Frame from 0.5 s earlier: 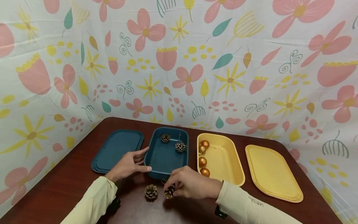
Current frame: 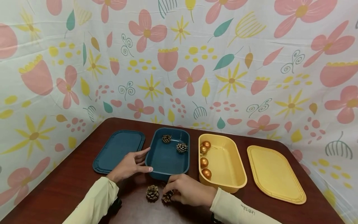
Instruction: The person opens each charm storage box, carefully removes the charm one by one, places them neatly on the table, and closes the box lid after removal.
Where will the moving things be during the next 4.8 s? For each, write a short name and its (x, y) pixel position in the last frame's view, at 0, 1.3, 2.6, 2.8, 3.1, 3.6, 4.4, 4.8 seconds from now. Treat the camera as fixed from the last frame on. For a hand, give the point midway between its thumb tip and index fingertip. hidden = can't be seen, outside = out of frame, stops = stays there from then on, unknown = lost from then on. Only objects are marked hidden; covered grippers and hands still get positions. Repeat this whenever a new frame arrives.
brown pine cone: (166, 139) (166, 139) (166, 139) (166, 138) (164, 138) (164, 139) (165, 133) (173, 150)
right hand: (171, 198) (176, 190) (173, 134) (172, 136) (169, 137) (168, 137) (171, 132) (178, 150)

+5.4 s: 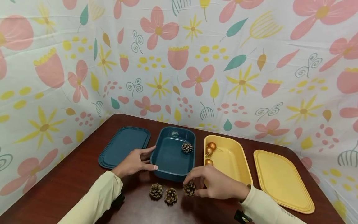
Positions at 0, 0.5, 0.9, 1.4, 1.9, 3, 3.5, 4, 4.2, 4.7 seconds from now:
brown pine cone: (189, 189) (184, 200) stops
right hand: (194, 189) (188, 200) (188, 200) (189, 201) (190, 192) (191, 143) (189, 148) stops

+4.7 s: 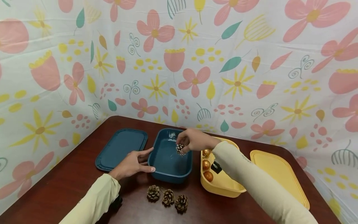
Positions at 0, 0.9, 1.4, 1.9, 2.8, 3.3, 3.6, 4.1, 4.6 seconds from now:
white-tipped pine cone: (181, 149) (199, 180) (202, 197) (198, 203) (194, 203) stops
right hand: (184, 150) (200, 182) (205, 201) (201, 206) (199, 207) (199, 208) (199, 208) (212, 179) (215, 175)

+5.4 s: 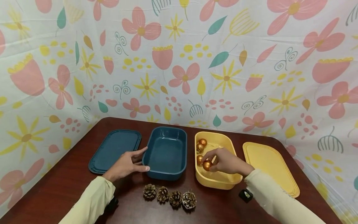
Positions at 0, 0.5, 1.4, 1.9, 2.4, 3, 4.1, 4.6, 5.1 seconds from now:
copper-gold ball ornament: (207, 165) (217, 172) (207, 203) (205, 200) (206, 204) stops
right hand: (211, 166) (221, 176) (210, 207) (208, 202) stops

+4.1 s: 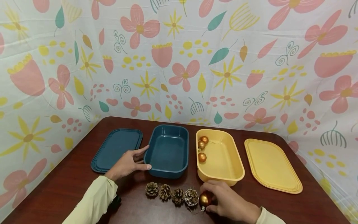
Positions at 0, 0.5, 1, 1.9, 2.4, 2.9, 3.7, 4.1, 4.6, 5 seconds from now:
copper-gold ball ornament: (202, 157) (202, 157) (202, 157) (202, 157) (202, 157) (202, 157) (201, 158) (203, 157) (207, 150) (217, 162)
right hand: (208, 203) (209, 202) (210, 202) (212, 201) (211, 158) (207, 152) (208, 158) (208, 157) (212, 152) (219, 165)

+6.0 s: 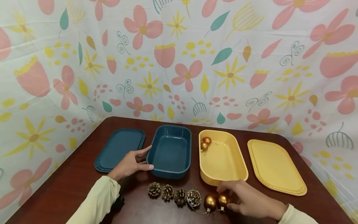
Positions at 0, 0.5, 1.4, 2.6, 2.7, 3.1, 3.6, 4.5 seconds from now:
right hand: (227, 200) (226, 200) (225, 201) (229, 182) (227, 173) (219, 142) (213, 141) (210, 149)

